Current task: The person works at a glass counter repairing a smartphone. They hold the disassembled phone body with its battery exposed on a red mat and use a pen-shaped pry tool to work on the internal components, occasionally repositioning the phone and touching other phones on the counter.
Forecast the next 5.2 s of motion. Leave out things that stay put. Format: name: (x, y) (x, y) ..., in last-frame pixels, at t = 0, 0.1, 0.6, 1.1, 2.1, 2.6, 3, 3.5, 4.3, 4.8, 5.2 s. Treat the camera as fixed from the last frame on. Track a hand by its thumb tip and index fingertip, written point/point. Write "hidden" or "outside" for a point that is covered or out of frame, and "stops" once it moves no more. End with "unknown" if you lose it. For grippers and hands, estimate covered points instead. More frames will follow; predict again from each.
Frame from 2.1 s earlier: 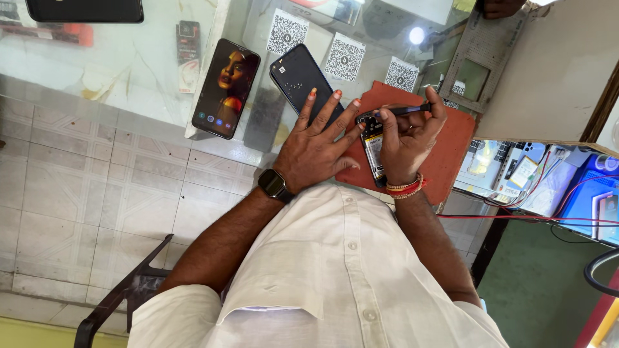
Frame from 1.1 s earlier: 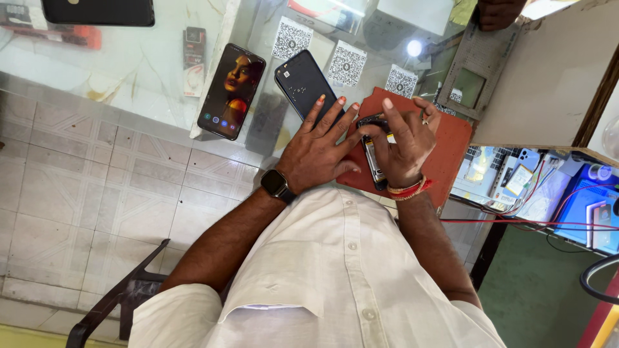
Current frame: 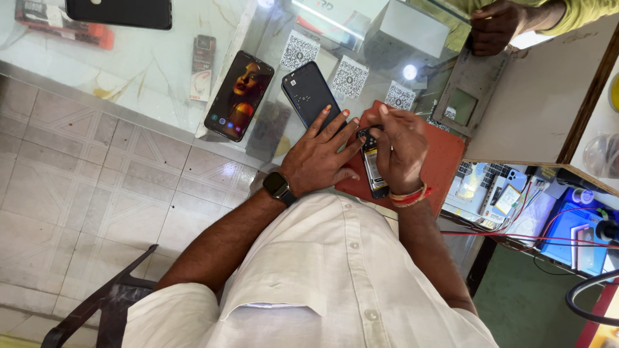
pen-shaped precision screwdriver: (377, 128) (381, 127) (380, 129) (382, 113) (336, 93) (400, 108) (428, 143) (429, 151) (431, 152) (420, 155) (417, 155)
opened phone body with exposed battery: (374, 164) (376, 166) (375, 166) (377, 165) (392, 146) (376, 163) (379, 161) (378, 162) (376, 163) stops
left hand: (356, 180)/(362, 140) (357, 180)/(364, 139) (358, 179)/(364, 138) (360, 177)/(365, 139) (370, 177)/(363, 152) (359, 180)/(364, 140) (359, 151)/(363, 133) (374, 148)/(381, 142) (354, 151)/(357, 147) (364, 162)/(369, 158) (364, 162)/(369, 157)
right hand: (375, 128)/(384, 103) (372, 127)/(389, 101) (376, 126)/(388, 104) (370, 112)/(387, 85) (327, 96)/(338, 70) (391, 108)/(428, 87) (417, 140)/(458, 128) (420, 148)/(462, 137) (421, 149)/(460, 140) (411, 153)/(446, 145) (408, 154)/(442, 146)

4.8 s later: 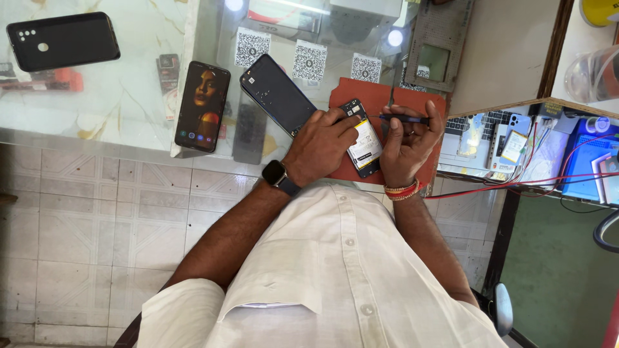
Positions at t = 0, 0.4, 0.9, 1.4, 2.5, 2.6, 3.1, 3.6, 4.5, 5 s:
pen-shaped precision screwdriver: (404, 118) (402, 119) (400, 119) (402, 120) (395, 121) (395, 121) (393, 123) (381, 110) stops
left hand: (349, 139)/(354, 134) (350, 139)/(354, 133) (352, 142)/(354, 135) (355, 145)/(355, 136) (353, 146)/(352, 137) (352, 146)/(352, 137) (354, 148)/(354, 138) (341, 143)/(342, 136) (331, 139)/(339, 134) (333, 139)/(341, 135)
right hand: (395, 119)/(429, 101) (393, 120)/(425, 103) (392, 119)/(421, 101) (393, 121)/(423, 103) (388, 122)/(415, 106) (388, 122)/(415, 107) (385, 122)/(410, 108) (371, 111)/(386, 81) stops

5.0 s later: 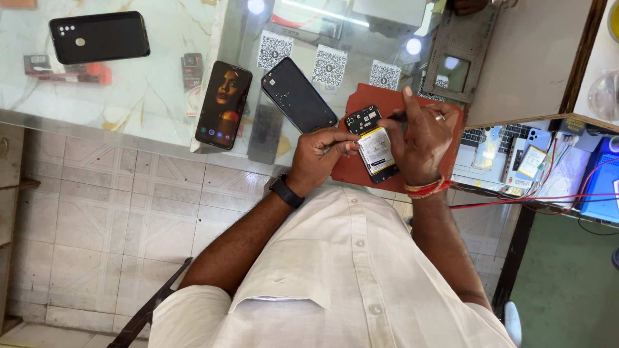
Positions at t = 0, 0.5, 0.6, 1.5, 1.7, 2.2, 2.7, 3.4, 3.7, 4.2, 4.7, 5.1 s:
pen-shaped precision screwdriver: (397, 117) (395, 115) (397, 113) (393, 143) (392, 143) (409, 140) (406, 131) (393, 129) (391, 129) (388, 130) (391, 126) (393, 123)
left hand: (347, 142)/(356, 138) (350, 141)/(357, 137) (351, 142)/(358, 138) (351, 144)/(359, 140) (351, 144)/(359, 140) (352, 147)/(355, 133) (355, 161)/(358, 143) (357, 162)/(355, 149) (356, 162)/(356, 148) (354, 158)/(354, 144) (350, 152)/(349, 136) (327, 149)/(322, 140)
right hand: (385, 118)/(405, 90) (384, 114)/(402, 88) (386, 114)/(408, 87) (376, 146)/(418, 119) (376, 145)/(418, 120) (392, 141)/(442, 118) (391, 129)/(429, 113) (383, 129)/(409, 112) (383, 129)/(405, 111) (378, 130)/(392, 110) (384, 121)/(393, 95) (375, 124)/(395, 94)

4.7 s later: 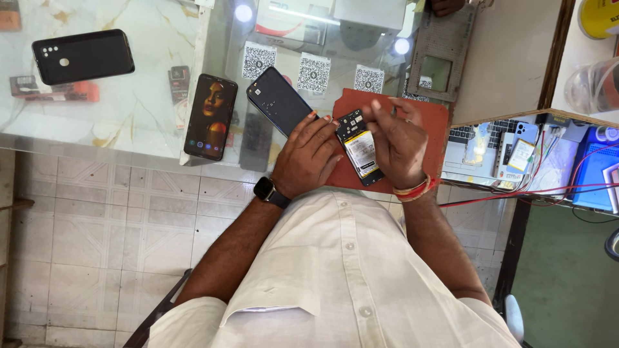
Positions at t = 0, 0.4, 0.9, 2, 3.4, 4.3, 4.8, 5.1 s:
pen-shaped precision screwdriver: (376, 128) (378, 125) (383, 119) (321, 113) (394, 107) (390, 109) (367, 121) (362, 118)
left hand: (340, 156)/(337, 140) (316, 154)/(310, 146) (280, 148)/(271, 144) (293, 159)/(281, 156) (302, 156)/(291, 148) stops
right hand: (369, 124)/(376, 98) (361, 126)/(378, 97) (382, 115)/(391, 93) (312, 116)/(324, 98) (379, 111)/(415, 81) (374, 114)/(409, 85) (362, 123)/(374, 105) (363, 119)/(366, 101)

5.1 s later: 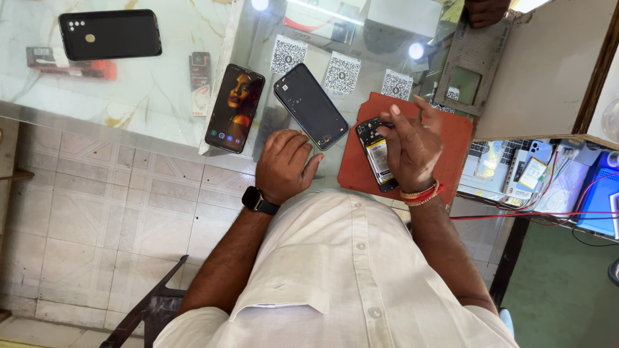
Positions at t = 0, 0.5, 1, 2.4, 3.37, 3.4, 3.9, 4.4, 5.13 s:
pen-shaped precision screwdriver: (385, 124) (390, 116) (388, 118) (325, 84) (424, 119) (423, 120) (418, 122) (417, 122) (412, 124)
left hand: (320, 156)/(310, 147) (316, 154)/(308, 148) (316, 152)/(307, 146) (319, 143)/(309, 140) (314, 153)/(306, 146) stops
right hand: (384, 124)/(392, 108) (386, 118)/(396, 86) (373, 123)/(393, 91) (318, 88)/(332, 57) (406, 118)/(454, 98) (405, 120)/(453, 99) (401, 119)/(446, 101) (401, 119)/(444, 100) (396, 120)/(435, 103)

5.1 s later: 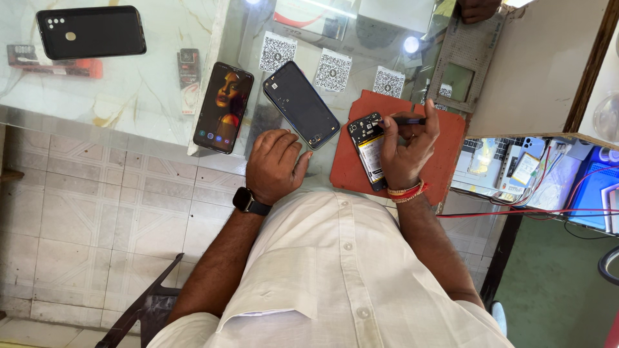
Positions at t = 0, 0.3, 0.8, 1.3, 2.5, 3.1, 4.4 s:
pen-shaped precision screwdriver: (406, 121) (406, 122) (408, 121) (406, 122) (390, 112) (395, 111) (316, 87)
right hand: (391, 118)/(429, 100) (391, 118)/(430, 102) (393, 118)/(434, 100) (393, 119)/(431, 103) (381, 110)/(392, 87) (386, 105)/(399, 85) (309, 93)/(318, 67)

